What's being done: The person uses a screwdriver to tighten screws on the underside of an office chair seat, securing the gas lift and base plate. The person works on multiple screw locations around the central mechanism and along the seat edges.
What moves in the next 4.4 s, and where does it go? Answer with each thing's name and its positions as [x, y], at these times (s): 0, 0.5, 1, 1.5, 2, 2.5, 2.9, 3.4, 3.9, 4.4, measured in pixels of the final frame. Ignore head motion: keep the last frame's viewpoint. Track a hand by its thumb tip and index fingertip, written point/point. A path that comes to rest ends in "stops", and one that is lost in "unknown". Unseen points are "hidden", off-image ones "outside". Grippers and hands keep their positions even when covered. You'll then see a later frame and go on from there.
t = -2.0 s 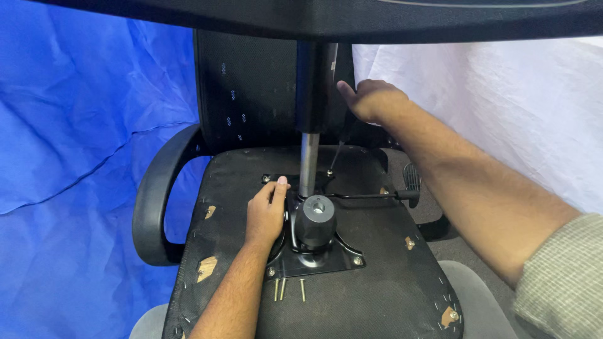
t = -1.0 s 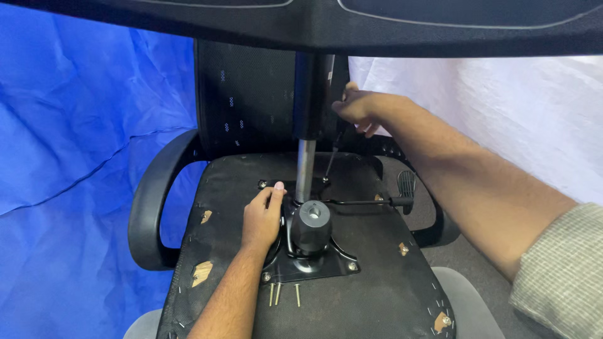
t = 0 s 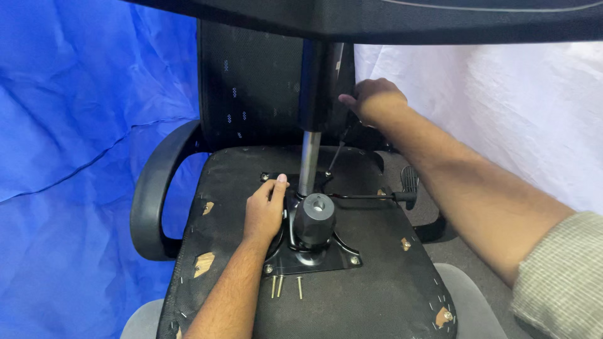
left hand: [283, 179]/[287, 188] [282, 177]/[286, 186] [283, 176]/[287, 186] [285, 177]/[287, 186] [283, 176]/[287, 185] [284, 177]/[287, 187] [284, 177]/[287, 186] [284, 177]/[288, 185] [282, 176]/[286, 184] [292, 189]/[286, 185]
right hand: [344, 100]/[365, 108] [340, 91]/[358, 100] [348, 98]/[355, 97] [338, 93]/[341, 95] [333, 107]/[336, 94] [341, 96]/[366, 106] [335, 104]/[361, 120] [338, 88]/[360, 107] [341, 107]/[352, 100] [334, 103]/[343, 101]

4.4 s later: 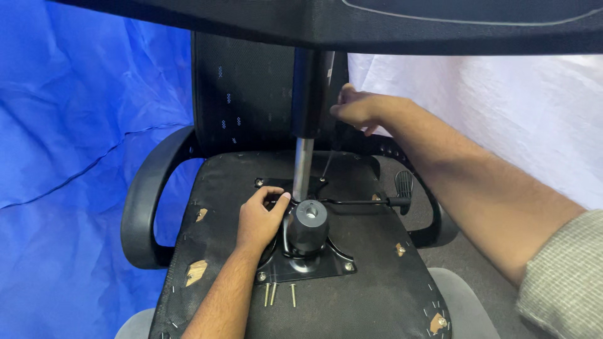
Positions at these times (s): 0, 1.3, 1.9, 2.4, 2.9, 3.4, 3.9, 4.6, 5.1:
black-handled screwdriver: [338, 137] [339, 134] [349, 136] [342, 131] [340, 131] [338, 133] [351, 133] [347, 131] [345, 132]
right hand: [329, 108]/[339, 106] [341, 111]/[341, 93] [362, 117]/[354, 106] [334, 105]/[344, 105] [345, 110]/[343, 97] [338, 99]/[356, 95] [349, 103]/[364, 108] [343, 116]/[346, 117] [347, 109]/[355, 105]

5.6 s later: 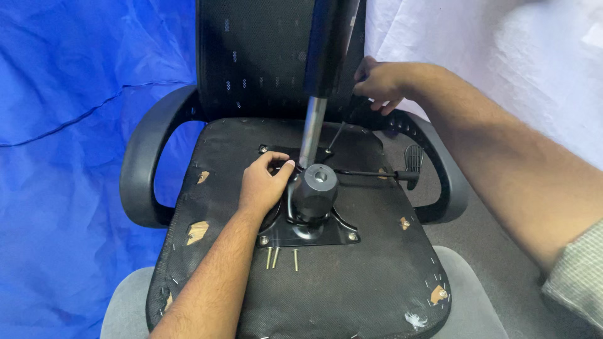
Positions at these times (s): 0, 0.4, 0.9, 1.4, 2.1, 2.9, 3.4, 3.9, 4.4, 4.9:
black-handled screwdriver: [351, 110] [351, 112] [364, 117] [411, 166] [441, 265] [262, 305] [210, 307] [213, 310] [207, 314] [207, 315]
long brass screw: [269, 258] [269, 258] [269, 258] [269, 258] [271, 289] [196, 320] [194, 319] [193, 327] [198, 320] [198, 321]
left hand: [292, 164]/[287, 159] [280, 154]/[281, 153] [259, 172]/[260, 171] [277, 268]/[261, 251] [277, 293]/[273, 269] [199, 323]/[203, 300] [188, 324]/[194, 299] [189, 332]/[198, 306] [193, 328]/[201, 303] [194, 329]/[202, 304]
right hand: [356, 85]/[361, 77] [351, 78]/[377, 99] [386, 88]/[387, 105] [473, 148]/[439, 158] [545, 273]/[476, 247] [280, 262]/[275, 256] [200, 261]/[223, 257] [210, 274]/[229, 264] [195, 276]/[223, 270] [193, 276]/[224, 271]

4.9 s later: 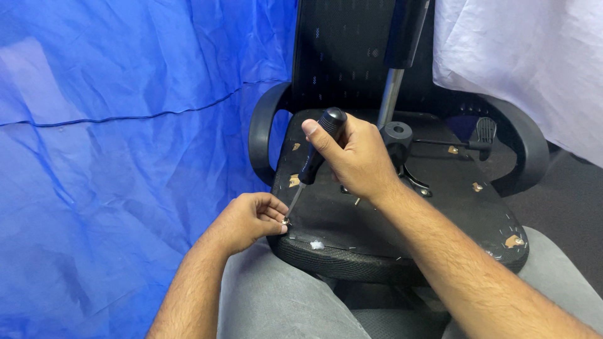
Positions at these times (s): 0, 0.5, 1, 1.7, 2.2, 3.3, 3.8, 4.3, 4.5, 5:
black-handled screwdriver: [310, 169] [277, 162] [290, 162] [295, 166] [289, 169] [290, 166] [290, 164] [279, 162] [268, 169] [275, 165]
left hand: [283, 229]/[287, 215] [286, 227]/[288, 215] [286, 229]/[290, 216] [291, 231]/[286, 223] [291, 230]/[288, 228] [297, 230]/[295, 227] [295, 230]/[283, 236] [294, 230]/[290, 233] [293, 230]/[286, 235] [292, 231]/[290, 232]
right hand: [307, 126]/[318, 146] [244, 116]/[246, 107] [275, 114]/[290, 98] [273, 117]/[284, 112] [260, 124]/[275, 112] [257, 115]/[267, 112] [265, 112]/[272, 101] [253, 92]/[249, 97] [250, 118]/[240, 115] [257, 116]/[254, 115]

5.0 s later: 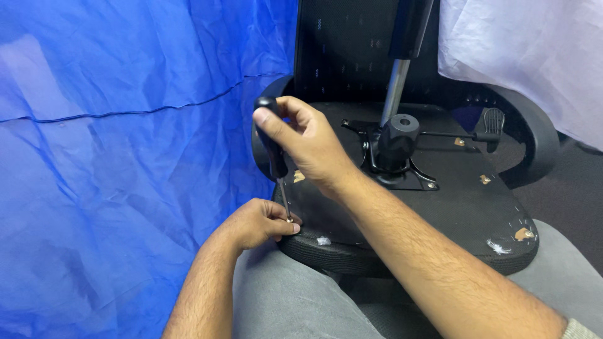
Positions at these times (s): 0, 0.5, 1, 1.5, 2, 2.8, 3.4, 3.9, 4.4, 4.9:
black-handled screwdriver: [277, 163] [282, 168] [283, 167] [285, 169] [290, 169] [283, 168] [289, 169] stops
left hand: [295, 229]/[294, 230] [297, 230]/[288, 236] [294, 232]/[292, 234] [296, 234]/[279, 239] [295, 232]/[279, 236] [295, 233]/[279, 237] [295, 230]/[277, 235] [294, 232]/[288, 233] [295, 235]/[292, 233] [297, 236]/[293, 236]
right hand: [258, 113]/[255, 112] [257, 126]/[262, 108] [258, 122]/[271, 116] [260, 114]/[267, 114] [261, 117]/[277, 112] [258, 122]/[267, 107] [262, 123]/[274, 111] [268, 119]/[276, 107] [270, 115]/[268, 109] [277, 115]/[269, 104]

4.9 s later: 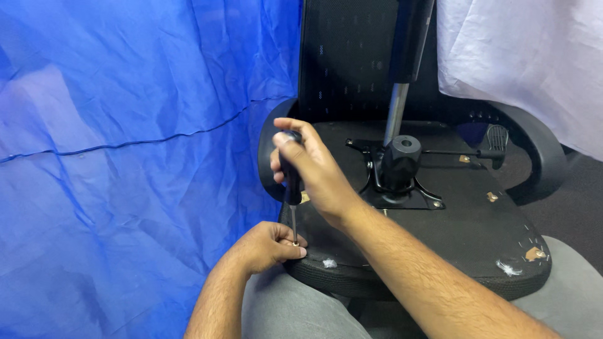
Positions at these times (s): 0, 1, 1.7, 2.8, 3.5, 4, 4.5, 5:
right hand: [281, 138]/[274, 126] [282, 134]/[265, 135] [267, 151]/[280, 145] [287, 128]/[269, 124] [270, 151]/[279, 133] [273, 149]/[287, 138] [263, 150]/[280, 144] [264, 154]/[277, 146]

